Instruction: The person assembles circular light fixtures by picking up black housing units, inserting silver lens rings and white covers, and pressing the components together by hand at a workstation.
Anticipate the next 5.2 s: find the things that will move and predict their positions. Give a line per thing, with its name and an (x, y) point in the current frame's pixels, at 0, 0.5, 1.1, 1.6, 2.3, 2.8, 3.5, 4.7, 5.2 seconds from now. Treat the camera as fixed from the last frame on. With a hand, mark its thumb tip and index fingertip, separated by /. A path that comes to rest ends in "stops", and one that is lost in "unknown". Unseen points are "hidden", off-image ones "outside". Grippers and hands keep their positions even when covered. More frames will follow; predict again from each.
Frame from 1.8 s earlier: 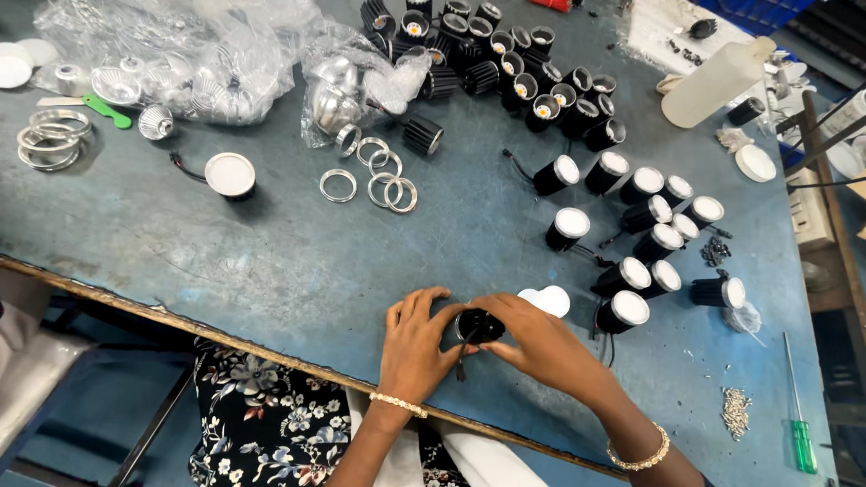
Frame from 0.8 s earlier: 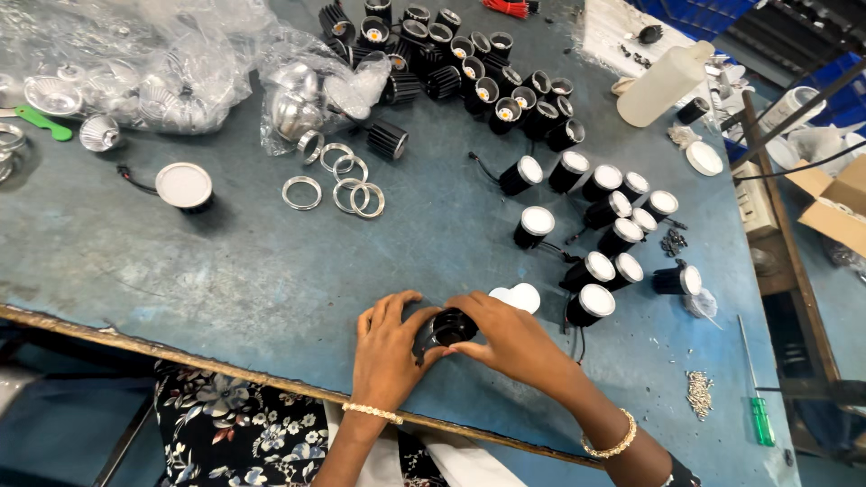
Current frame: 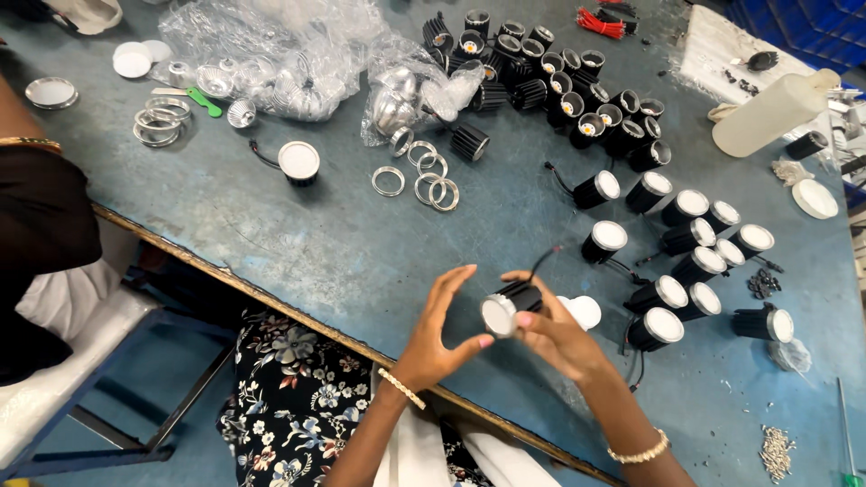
black light fixture with white cover and silver rim: (511, 307) (478, 331) (484, 339) (483, 336) (484, 331) (495, 337) (507, 354) (485, 316) (503, 376)
left hand: (489, 342)/(471, 269) (495, 347)/(485, 298) (492, 364)/(482, 314) (492, 357)/(479, 318) (490, 354)/(478, 312) (507, 357)/(496, 322) (509, 400)/(503, 376) (494, 344)/(468, 316) (515, 423)/(493, 417)
right hand: (524, 318)/(508, 282) (507, 316)/(477, 311) (478, 368)/(472, 311) (482, 363)/(478, 311) (481, 360)/(475, 305) (491, 350)/(487, 312) (509, 392)/(502, 326) (480, 279)/(486, 291) (516, 382)/(493, 351)

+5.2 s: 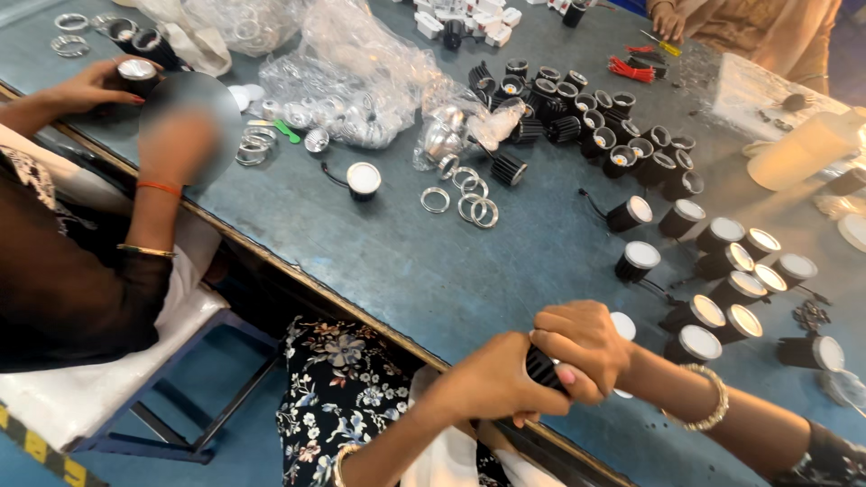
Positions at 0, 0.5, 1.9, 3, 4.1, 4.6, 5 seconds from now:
black light fixture with white cover and silver rim: (547, 364) (528, 346) (529, 335) (513, 317) (521, 356) (520, 406) (502, 353)
left hand: (559, 408)/(538, 406) (554, 360)/(526, 335) (550, 364)/(535, 332) (527, 343)/(500, 323) (537, 385)/(522, 382) (543, 446)/(559, 423) (524, 382)/(514, 385)
right hand: (560, 365)/(537, 341) (524, 332)/(533, 323) (529, 325)/(530, 309) (529, 271)/(510, 297) (534, 349)/(532, 339) (547, 416)/(538, 377) (510, 332)/(507, 332)

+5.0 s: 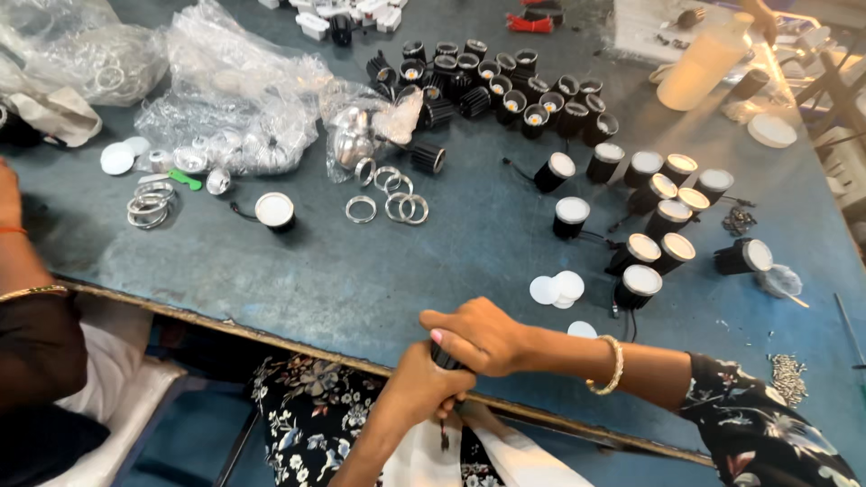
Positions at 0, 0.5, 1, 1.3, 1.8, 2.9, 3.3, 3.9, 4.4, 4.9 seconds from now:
black light fixture with white cover and silver rim: (445, 354) (451, 403) (449, 369) (458, 359) (463, 316) (569, 232) (593, 213) stops
black finned LED housing with wire: (428, 158) (428, 158) (428, 158) (428, 158) (428, 158) (428, 158) (416, 164) (465, 241) (435, 342) (436, 345)
left hand: (470, 379)/(463, 384) (481, 424)/(481, 421) (473, 389)/(472, 386) (482, 380)/(480, 375) (480, 338)/(440, 283) (407, 334)/(404, 329) (407, 334)/(404, 329) (425, 343)/(414, 324) (460, 360)/(432, 295) (456, 356)/(429, 297)
right hand: (436, 341)/(438, 338) (458, 401)/(464, 384) (441, 345)/(450, 357) (447, 341)/(454, 343) (451, 311)/(462, 289) (548, 192)/(552, 157) (421, 184)/(423, 150) (461, 256)/(465, 224) (452, 331)/(443, 315) (455, 330)/(449, 324)

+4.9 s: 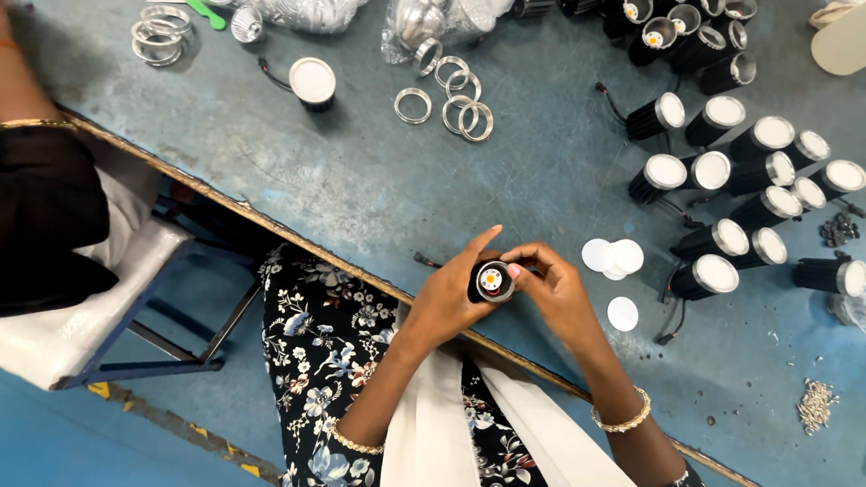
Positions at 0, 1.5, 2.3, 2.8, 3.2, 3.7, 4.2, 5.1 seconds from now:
black finned LED housing with wire: (491, 281) (451, 296) (445, 295) (467, 279) (473, 275) (472, 276) (468, 277) (462, 279)
silver reflector cup: (246, 24) (236, 23) (552, 250) (532, 260) (530, 263) (517, 269) (521, 267) (500, 273)
left hand: (506, 297)/(495, 226) (504, 297)/(500, 263) (495, 303)/(495, 246) (497, 291)/(502, 240) (496, 294)/(501, 247) stops
right hand: (511, 269)/(504, 259) (246, 38)/(217, 26) (571, 259)/(552, 228) (550, 264)/(525, 241) (539, 285)/(535, 242) (527, 294)/(524, 252) (526, 287)/(522, 245) (495, 296)/(502, 250)

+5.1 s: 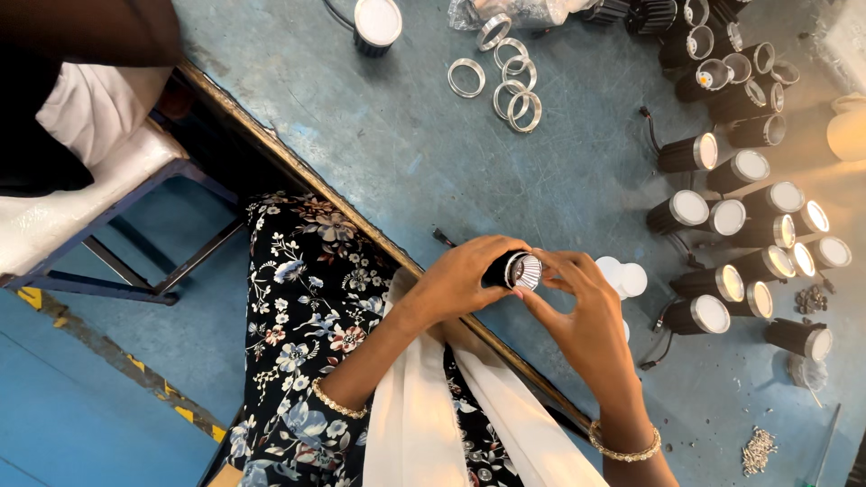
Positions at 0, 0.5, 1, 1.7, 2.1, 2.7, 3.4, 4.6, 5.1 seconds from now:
black finned LED housing with wire: (507, 271) (509, 267) (509, 266) (509, 267) (507, 267) (505, 271) hidden (534, 253) (534, 253)
silver reflector cup: (525, 272) (524, 269) (525, 265) (524, 270) (523, 266) (524, 270) hidden (546, 252) (546, 252)
silver lens ring: (465, 77) (465, 77) (465, 77) (465, 77) (465, 77) (465, 77) (465, 77) (465, 77) (480, 87)
white round cover disc: (609, 272) (609, 272) (609, 272) (609, 272) (609, 272) (609, 272) (609, 272) (628, 256) (628, 251)
left hand: (517, 291)/(524, 246) (517, 288)/(530, 244) (519, 288)/(530, 244) (516, 290)/(530, 247) (515, 286)/(528, 245) (507, 290)/(517, 255) (497, 274)/(500, 262) (545, 299)/(537, 217) (491, 109)/(473, 59)
right hand: (516, 293)/(532, 249) (514, 287)/(536, 244) (514, 287)/(536, 249) (518, 289)/(530, 255) (514, 289)/(532, 252) (496, 264)/(514, 205) (478, 223)/(481, 197) (616, 267)/(641, 228) (645, 267)/(639, 229)

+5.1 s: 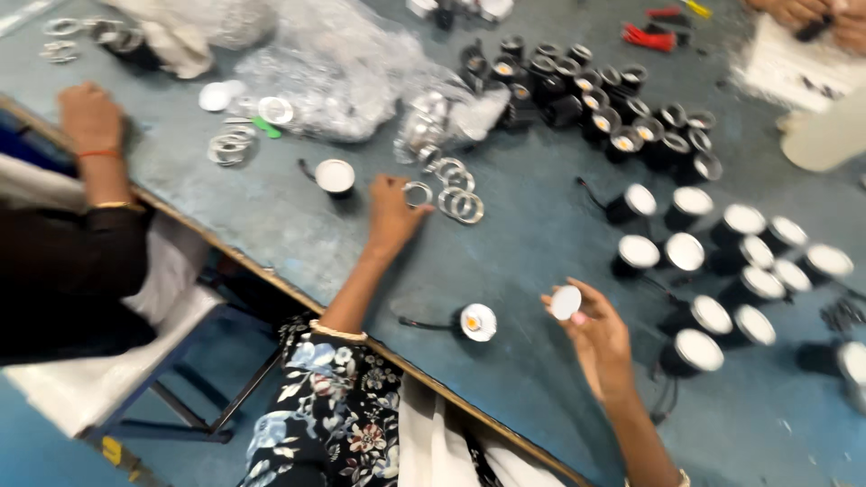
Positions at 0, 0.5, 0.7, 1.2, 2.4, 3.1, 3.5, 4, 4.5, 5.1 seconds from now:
black finned LED housing with wire: (472, 323) (472, 323) (472, 323) (472, 323) (468, 327) (469, 329) (541, 369) (547, 363) (536, 366) (538, 368)
silver reflector cup: (478, 322) (478, 322) (478, 322) (478, 322) (473, 325) (474, 327) (546, 367) (520, 363) hidden hidden
silver lens ring: (417, 195) (512, 346) (527, 365) stops
white round cover disc: (566, 302) (572, 317) (554, 318) (538, 368) (530, 371) (530, 371) hidden hidden hidden hidden
left hand: (430, 208)/(405, 177) (514, 378)/(513, 316) (529, 390)/(527, 342) (524, 401)/(521, 337) (480, 350)/(463, 293) (478, 347)/(471, 302) (534, 376)/(552, 333) (515, 389)/(510, 311) (514, 389)/(509, 315) (513, 388)/(510, 318)
right hand: (575, 314)/(569, 281) (603, 323)/(559, 293) (563, 337)/(553, 301) (535, 396)/(546, 328) (546, 396)/(538, 372) (552, 392)/(536, 370) (590, 368)/(543, 355) (540, 381)/(556, 336) (525, 387)/(542, 341) (524, 390)/(539, 345)

